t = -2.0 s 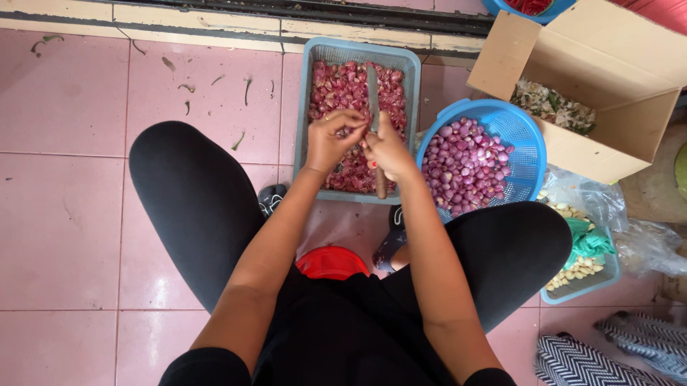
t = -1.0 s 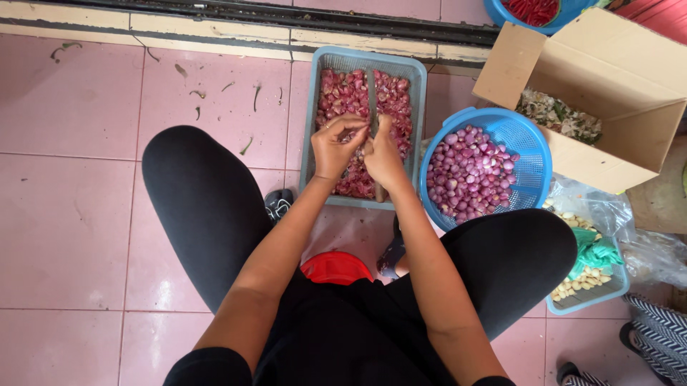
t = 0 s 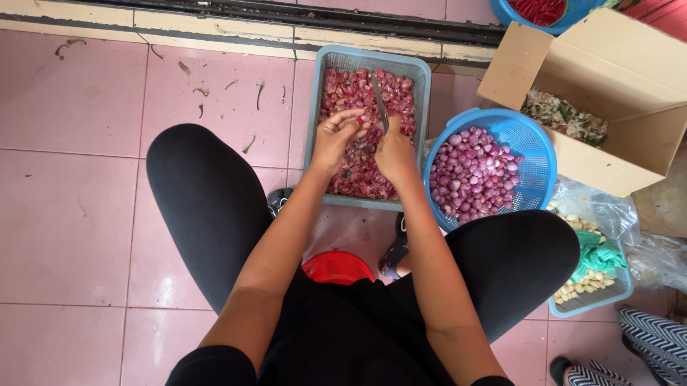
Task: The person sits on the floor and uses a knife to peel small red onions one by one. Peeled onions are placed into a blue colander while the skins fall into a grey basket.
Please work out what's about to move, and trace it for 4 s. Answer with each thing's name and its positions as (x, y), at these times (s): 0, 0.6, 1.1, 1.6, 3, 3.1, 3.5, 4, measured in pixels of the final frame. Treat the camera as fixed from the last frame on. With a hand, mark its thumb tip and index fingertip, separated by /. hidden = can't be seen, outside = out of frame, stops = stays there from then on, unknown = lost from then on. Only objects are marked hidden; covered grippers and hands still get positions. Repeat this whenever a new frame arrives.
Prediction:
knife with wooden handle: (385, 123) (373, 122) stops
left hand: (358, 121)/(362, 110) (361, 125)/(363, 116) (364, 130)/(365, 124) (365, 132)/(368, 124) (359, 126)/(361, 123) stops
right hand: (385, 142)/(392, 125) (371, 134)/(378, 116) (374, 140)/(383, 127) (371, 140)/(380, 130) (370, 141)/(374, 124) stops

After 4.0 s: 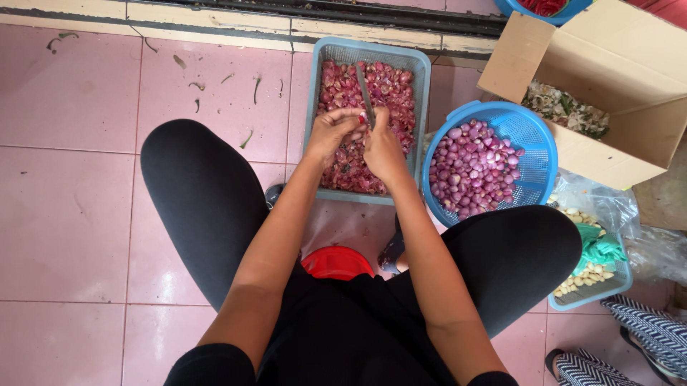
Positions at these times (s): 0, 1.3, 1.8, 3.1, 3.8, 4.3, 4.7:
right hand: (370, 136)/(376, 113) (367, 139)/(370, 115) (366, 136)/(371, 112) (377, 132)/(388, 105) (364, 135)/(367, 109) stops

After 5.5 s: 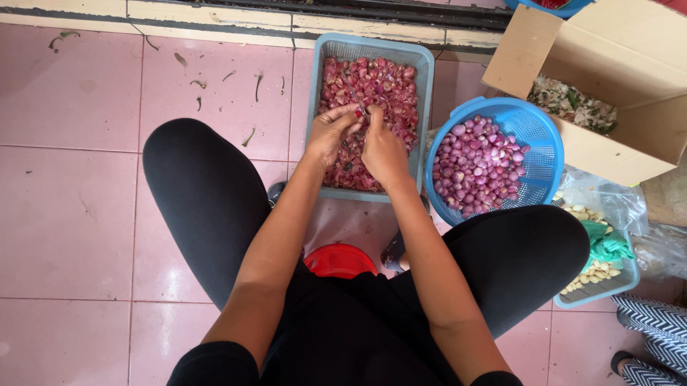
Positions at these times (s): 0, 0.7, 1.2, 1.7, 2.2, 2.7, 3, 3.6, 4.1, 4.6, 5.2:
knife with wooden handle: (366, 113) (370, 112) (400, 118) (449, 137) (432, 136) (426, 136) (424, 139) (375, 119) (370, 112) (375, 113) (378, 111)
small red onion: (361, 112) (363, 115) (384, 129) hidden hidden hidden hidden hidden hidden hidden hidden
left hand: (355, 114)/(358, 107) (358, 118)/(361, 111) (365, 125)/(371, 122) (364, 175)/(364, 154) (339, 131)/(342, 131) (343, 127)/(348, 123) (347, 132)/(350, 129) (361, 125)/(363, 113) (361, 119)/(364, 111) stops
right hand: (369, 134)/(374, 108) (372, 134)/(378, 112) (387, 135)/(393, 122) (439, 149)/(449, 145) (422, 150)/(434, 144) (419, 151)/(431, 145) (416, 152)/(428, 145) (379, 137)/(384, 117) (374, 133)/(378, 113) (374, 131)/(380, 113) (380, 131)/(387, 115)

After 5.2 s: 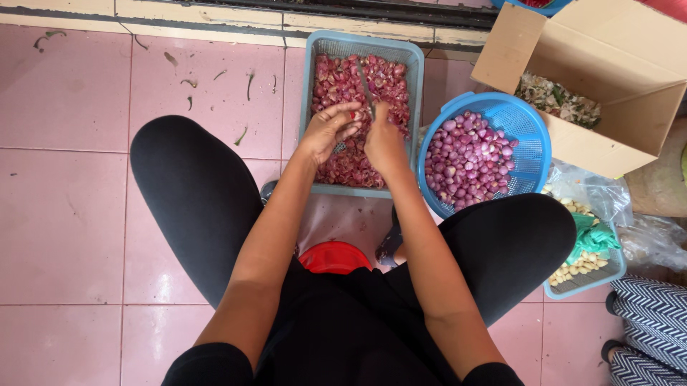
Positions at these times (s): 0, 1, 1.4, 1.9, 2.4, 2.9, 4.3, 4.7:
right hand: (374, 129)/(380, 112) (366, 127)/(370, 102) (366, 125)/(372, 112) (370, 128)/(375, 111) (365, 123)/(378, 112) (364, 125)/(367, 105) stops

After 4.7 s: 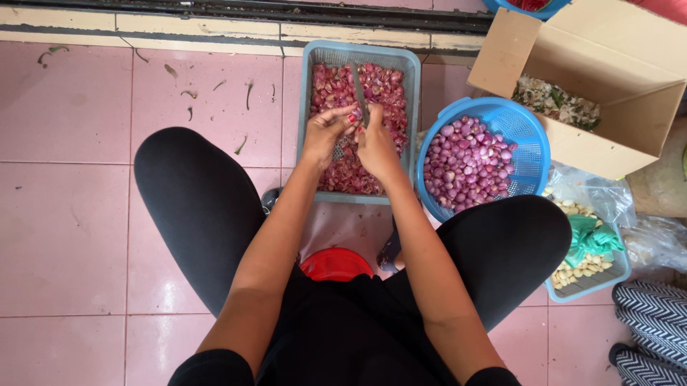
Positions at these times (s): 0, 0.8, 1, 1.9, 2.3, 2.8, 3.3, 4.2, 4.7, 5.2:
knife with wooden handle: (364, 113) (365, 77) (368, 78) (367, 81) (371, 83) (369, 83) (372, 85) (384, 91) (397, 117) (463, 128)
small red onion: (355, 114) (357, 79) (354, 79) (363, 84) (363, 85) (365, 90) (365, 90) (365, 95) (377, 125) hidden
left hand: (350, 119)/(352, 109) (352, 81)/(355, 71) (349, 82)/(354, 72) (356, 87)/(359, 79) (357, 88)/(359, 77) (361, 93)/(363, 82) (360, 92)/(364, 83) (361, 96)/(365, 88) (371, 119)/(373, 117) (383, 164)/(387, 158)
right hand: (362, 131)/(366, 109) (366, 99)/(372, 68) (366, 99)/(375, 69) (371, 105)/(376, 77) (375, 107)/(377, 79) (372, 107)/(377, 79) (371, 107)/(378, 83) (385, 115)/(388, 89) (381, 129)/(391, 110) (448, 138)/(460, 133)

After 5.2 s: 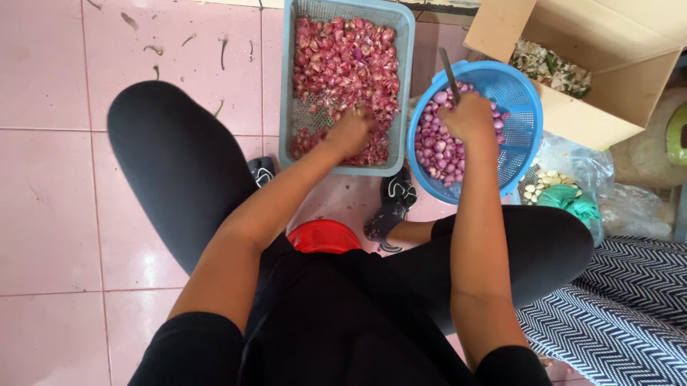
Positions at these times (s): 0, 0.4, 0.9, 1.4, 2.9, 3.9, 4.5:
knife with wooden handle: (456, 96) (439, 97) (416, 97) (395, 77) (369, 59) (376, 55) (364, 48)
small red onion: hidden hidden hidden (344, 86) (359, 64) (355, 55) (353, 56)
left hand: (369, 135)/(373, 128) (340, 166)/(357, 154) (356, 121)/(361, 121) (352, 91)/(359, 78) (356, 66)/(357, 61) (350, 56)/(353, 44) (349, 55)/(350, 48)
right hand: (440, 107)/(453, 102) (427, 109)/(439, 98) (405, 110)/(420, 102) (391, 87)/(397, 69) (365, 80)/(372, 56) (375, 71)/(380, 56) (360, 69)/(369, 50)

